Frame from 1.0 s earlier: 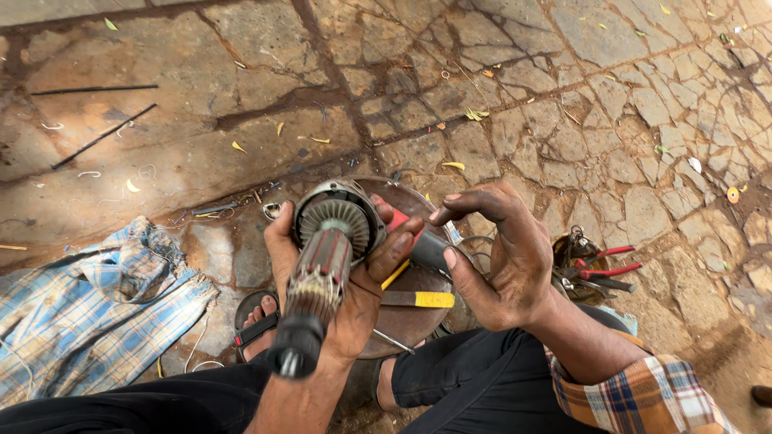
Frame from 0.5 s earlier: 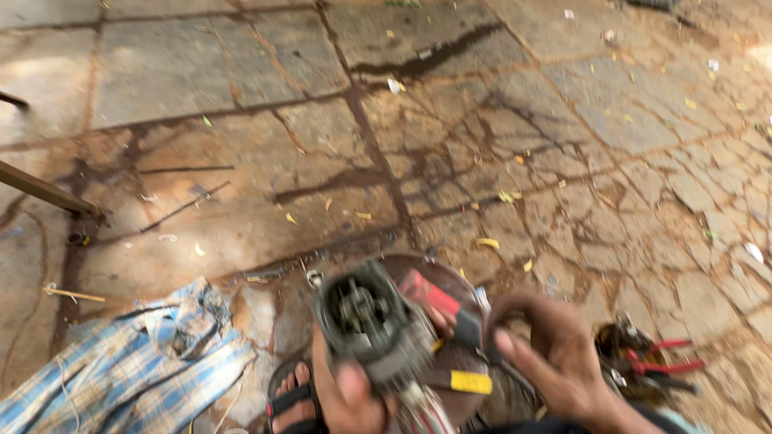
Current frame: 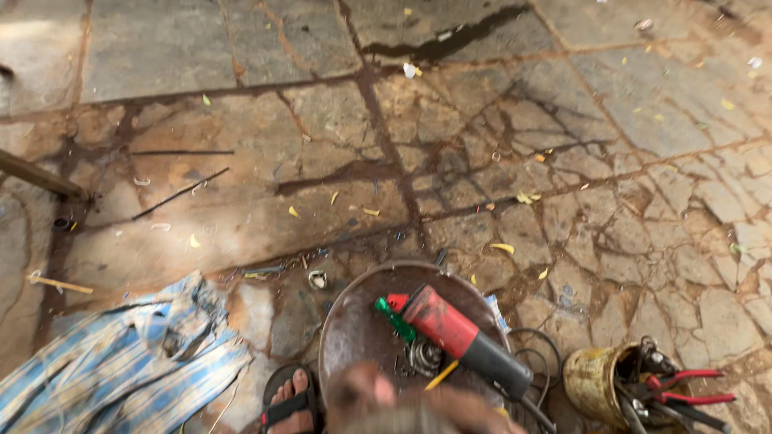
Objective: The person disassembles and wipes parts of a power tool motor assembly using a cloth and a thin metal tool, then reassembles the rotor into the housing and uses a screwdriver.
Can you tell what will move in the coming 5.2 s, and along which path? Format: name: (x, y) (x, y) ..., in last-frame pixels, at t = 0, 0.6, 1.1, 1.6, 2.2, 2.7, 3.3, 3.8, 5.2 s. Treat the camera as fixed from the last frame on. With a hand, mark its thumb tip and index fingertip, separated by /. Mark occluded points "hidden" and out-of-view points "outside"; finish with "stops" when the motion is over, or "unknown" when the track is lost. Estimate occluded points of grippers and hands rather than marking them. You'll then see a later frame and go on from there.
motor rotor with metal gear housing: (404, 422) (425, 357) (433, 380) (435, 404) (410, 334) (395, 333) (400, 353) (380, 372) (325, 363)
thin metal rod tool: outside outside outside outside outside outside outside outside (426, 333)
left hand: (337, 334)/(368, 284) (361, 336)/(365, 286) (366, 311)/(391, 293) (385, 323)/(393, 288) (380, 301)/(386, 282) (341, 283)/(388, 282) (322, 289)/(418, 297) (312, 305)/(414, 306) (232, 317)/(339, 272)
right hand: (504, 407)/(486, 387) (492, 418)/(461, 396) (519, 417)/(488, 404) (497, 418)/(478, 400) (444, 396)/(440, 391) (505, 355)/(501, 332) (446, 384)/(456, 346) (438, 387)/(461, 337) (484, 354)/(478, 333)

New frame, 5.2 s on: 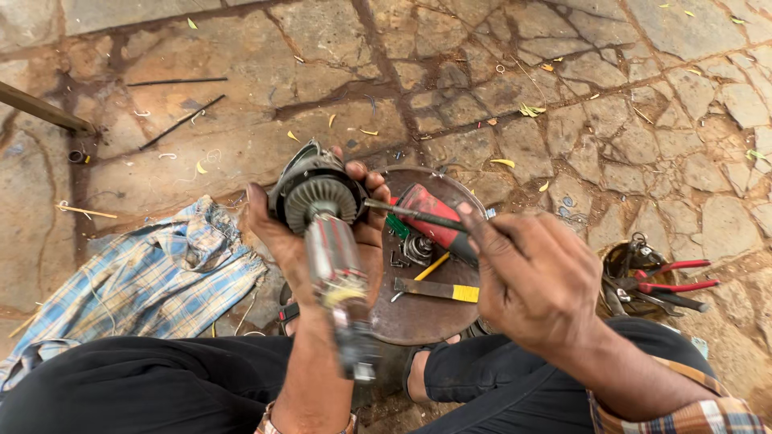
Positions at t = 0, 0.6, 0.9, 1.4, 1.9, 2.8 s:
motor rotor with metal gear housing: (328, 239) (372, 243) (373, 237) (399, 228) (409, 222) (409, 230)
thin metal rod tool: (428, 218) (449, 206) (449, 203) (450, 195) (443, 185) (517, 162)
left hand: (240, 194)/(337, 155) (286, 208)/(363, 159) (289, 201)/(363, 157) (312, 195)/(382, 165) (319, 186)/(391, 172) (457, 299)/(405, 172)
right hand: (483, 234)/(475, 211) (491, 270)/(476, 222) (495, 271)/(476, 219) (501, 266)/(480, 214) (491, 254)/(479, 208) (516, 216)/(499, 199)

